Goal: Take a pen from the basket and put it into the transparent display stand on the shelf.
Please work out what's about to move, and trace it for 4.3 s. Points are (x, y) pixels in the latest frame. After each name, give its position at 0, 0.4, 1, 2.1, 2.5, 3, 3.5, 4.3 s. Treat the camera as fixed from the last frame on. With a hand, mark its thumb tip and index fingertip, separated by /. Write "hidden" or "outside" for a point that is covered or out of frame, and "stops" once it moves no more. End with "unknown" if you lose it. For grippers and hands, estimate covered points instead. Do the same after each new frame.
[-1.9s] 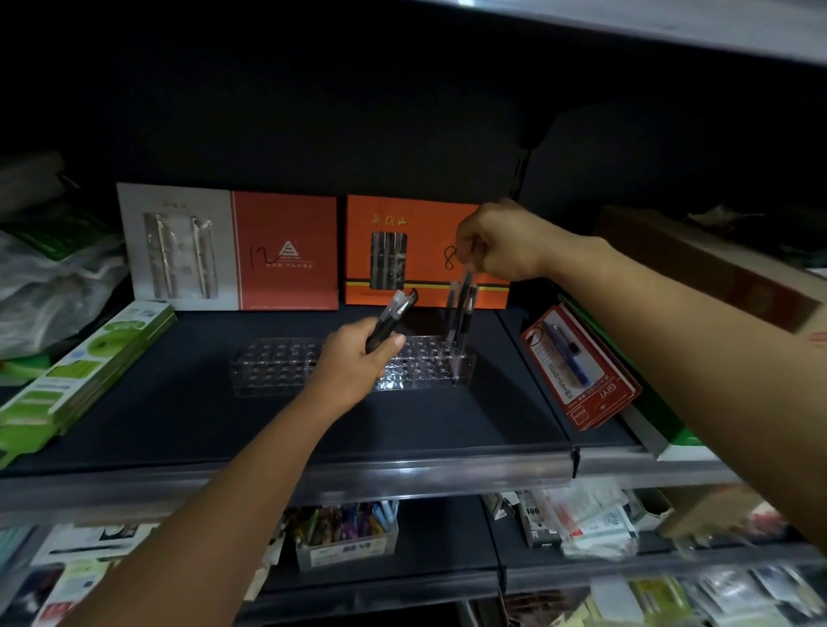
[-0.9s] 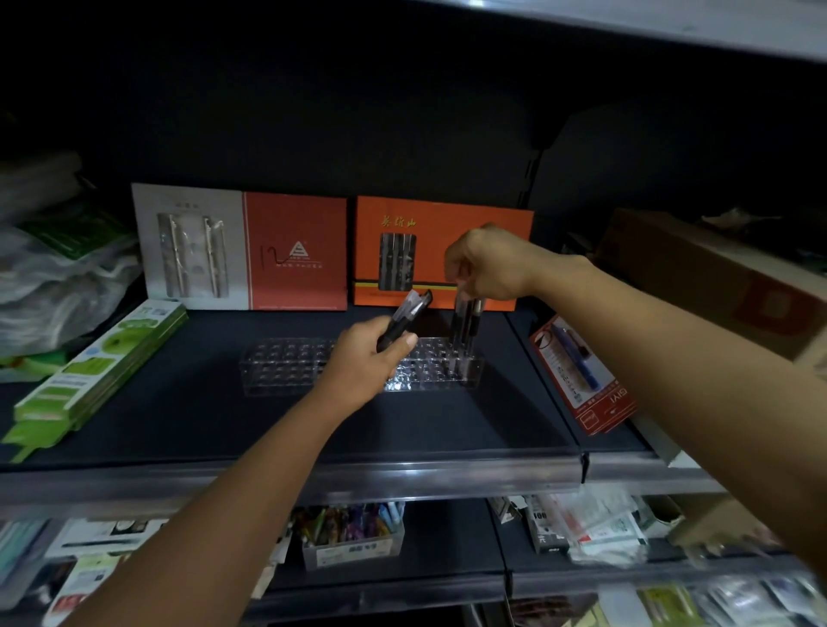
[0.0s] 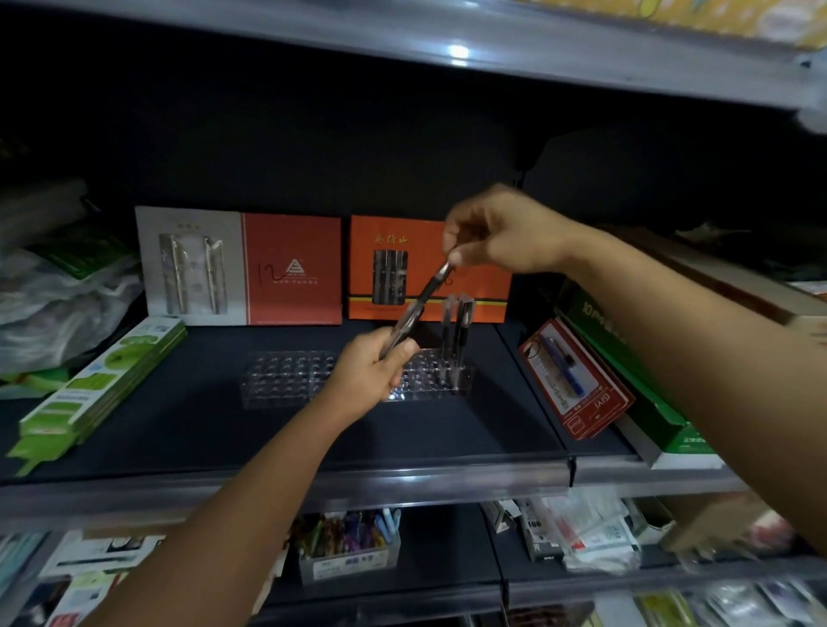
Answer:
small bunch of black pens: (398, 334) (378, 345) (377, 346) (373, 342) (381, 333) (379, 326) hidden hidden
black gel pen: (419, 306) (443, 306) (461, 321) (450, 346) hidden hidden hidden hidden
black gel pen: hidden hidden hidden hidden hidden (383, 319) (416, 284) (439, 309)
black gel pen: hidden hidden hidden hidden hidden hidden (370, 337) (388, 342)
left hand: (413, 340)/(407, 355) (390, 353)/(381, 374) (389, 354)/(375, 376) (385, 350)/(371, 371) (394, 343)/(383, 363) (399, 326)/(396, 346) (380, 343)/(376, 362) (399, 348)/(396, 367)
right hand: (452, 257)/(446, 256) (471, 255)/(466, 253) (475, 266)/(466, 272) (458, 308)/(450, 312) (415, 300)/(405, 287) (387, 290)/(395, 289) (448, 228)/(444, 231) (448, 268)/(445, 273)

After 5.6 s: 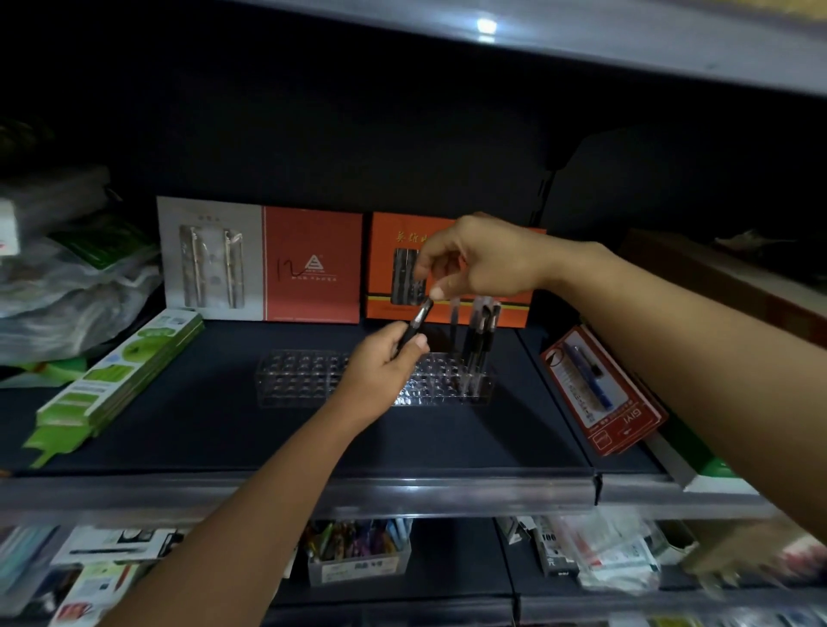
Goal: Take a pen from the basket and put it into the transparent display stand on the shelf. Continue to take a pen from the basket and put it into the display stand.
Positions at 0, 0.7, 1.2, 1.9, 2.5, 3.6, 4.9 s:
black gel pen: (412, 330) (425, 317) (462, 313) (466, 340) (461, 355) hidden hidden
left hand: (422, 338)/(424, 356) (423, 350)/(415, 368) (404, 366)/(401, 379) (415, 362)/(412, 375) (404, 342)/(403, 348) outside outside
right hand: (429, 294)/(418, 281) (452, 269)/(450, 272) (486, 265)/(483, 267) (480, 299)/(478, 305) (468, 315)/(451, 305) outside outside

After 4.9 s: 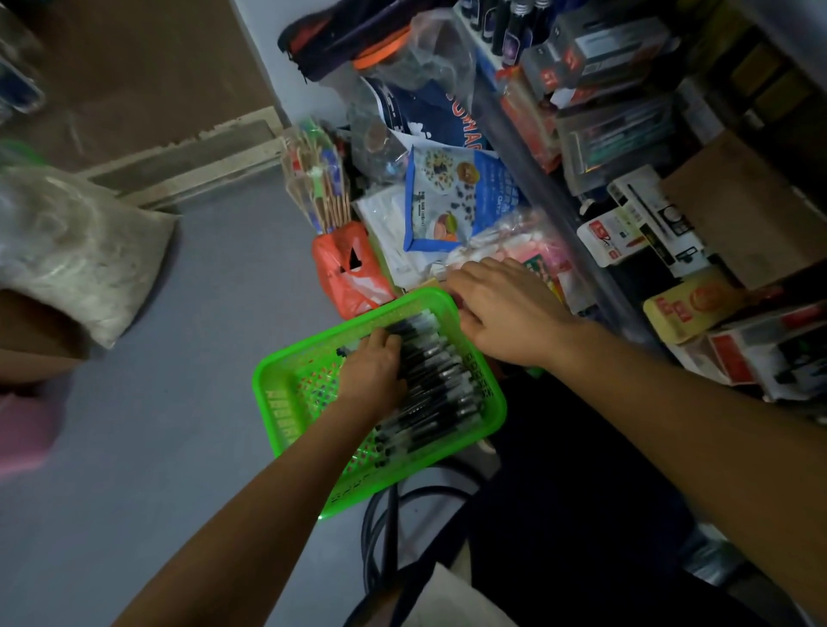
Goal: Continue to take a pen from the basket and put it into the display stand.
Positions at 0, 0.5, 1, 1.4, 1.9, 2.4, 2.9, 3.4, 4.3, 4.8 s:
large bunch of black pens: hidden hidden (399, 341) (401, 344) (452, 279) outside hidden hidden hidden hidden
left hand: (402, 381)/(395, 348) (399, 372)/(391, 344) (397, 380)/(388, 349) (398, 374)/(384, 339) (436, 312)/(430, 293) outside unknown
right hand: (463, 309)/(448, 286) (475, 318)/(461, 302) (467, 326)/(455, 310) (471, 319)/(458, 304) (543, 252)/(529, 230) outside unknown

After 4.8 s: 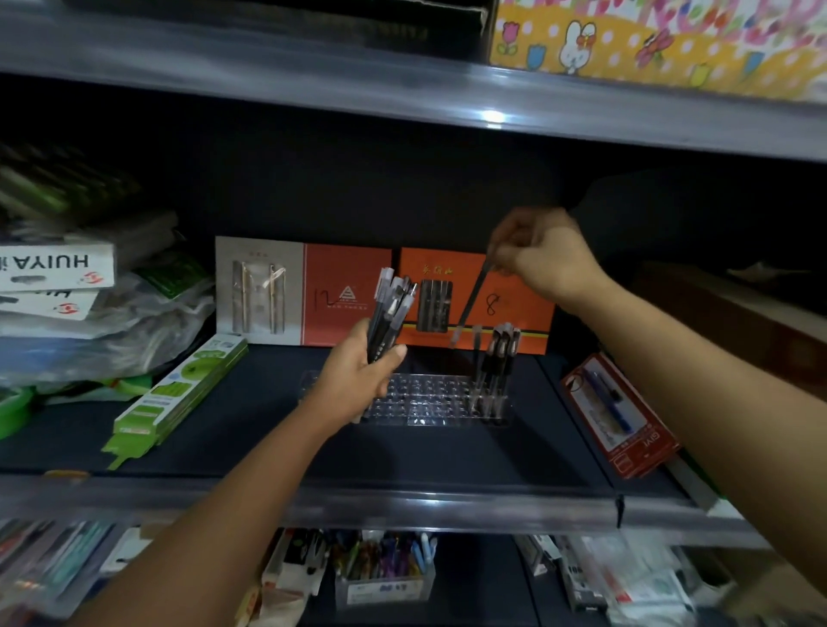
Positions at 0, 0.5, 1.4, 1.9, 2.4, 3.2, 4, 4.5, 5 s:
large bunch of black pens: (385, 326) (422, 338) (435, 343) (438, 345) (442, 347) (430, 338) (415, 345) stops
black gel pen: (473, 297) (485, 347) (486, 347) (483, 366) (483, 369) hidden hidden hidden hidden
black gel pen: hidden hidden hidden hidden hidden (451, 334) (473, 337) (470, 341) (470, 359)
left hand: (403, 344)/(399, 333) (439, 356)/(439, 338) (451, 361)/(452, 350) (455, 363)/(455, 353) (456, 365)/(457, 355) (448, 357)/(447, 351) (433, 362)/(431, 360) stops
right hand: (497, 253)/(493, 248) (491, 304)/(489, 305) (492, 304)/(494, 305) (480, 327)/(491, 331) (483, 333)/(489, 331) (473, 301)/(468, 302) (490, 294)/(480, 299) (486, 301)/(477, 307) (484, 323)/(478, 326)

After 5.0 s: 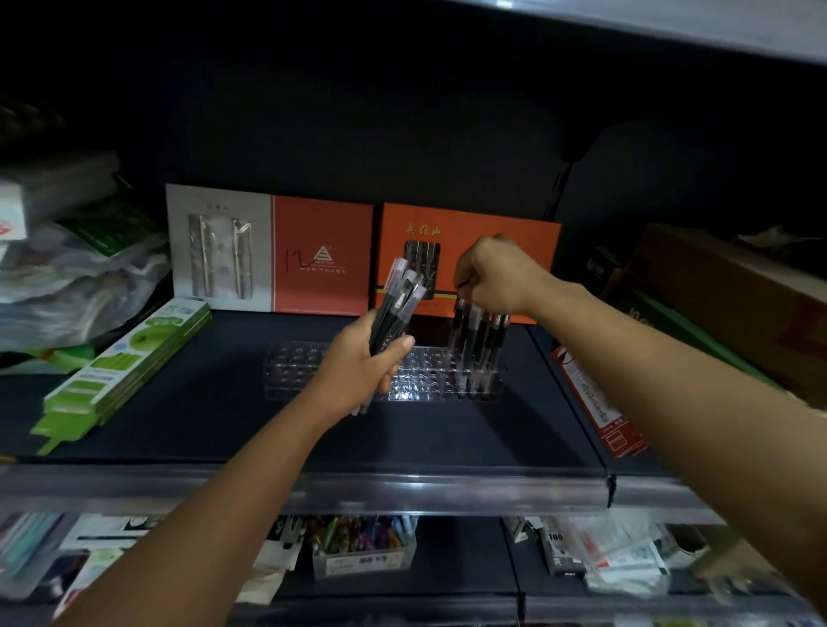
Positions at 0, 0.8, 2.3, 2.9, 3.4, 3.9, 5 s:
black gel pen: hidden (408, 310) (466, 313) (460, 321) (458, 330) (457, 335) hidden
right hand: (474, 290)/(468, 294) (429, 281)/(437, 285) (489, 263)/(472, 266) (477, 272)/(462, 278) (478, 289)/(462, 294) (460, 296)/(458, 289) (468, 249)/(458, 243)

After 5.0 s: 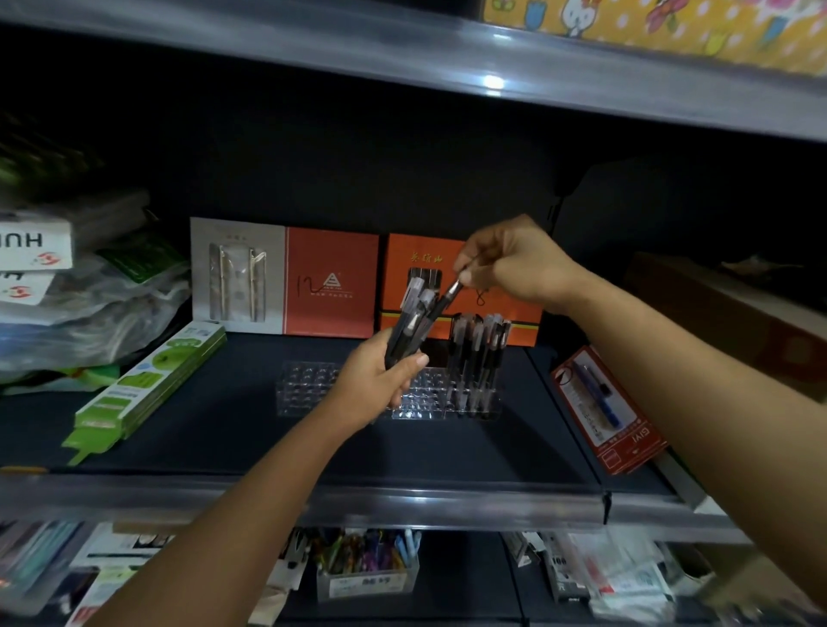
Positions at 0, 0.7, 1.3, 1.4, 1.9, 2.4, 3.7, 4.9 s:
large bunch of black pens: (406, 332) (388, 331) (401, 334) (400, 335) (399, 335) (400, 334) (404, 336) (368, 330)
black gel pen: (430, 319) (462, 314) (469, 337) (469, 338) (465, 337) (466, 343) (459, 367) hidden
left hand: (424, 354)/(423, 349) (401, 347)/(402, 349) (415, 351)/(417, 353) (414, 352)/(417, 355) (414, 352)/(416, 356) (416, 350)/(419, 351) (417, 353)/(419, 355) (385, 344)/(389, 348)
right hand: (465, 277)/(456, 272) (501, 262)/(489, 260) (499, 289)/(476, 292) (496, 289)/(474, 292) (487, 290)/(469, 292) (484, 295)/(469, 299) (471, 333)/(463, 327) (448, 258)/(448, 260)

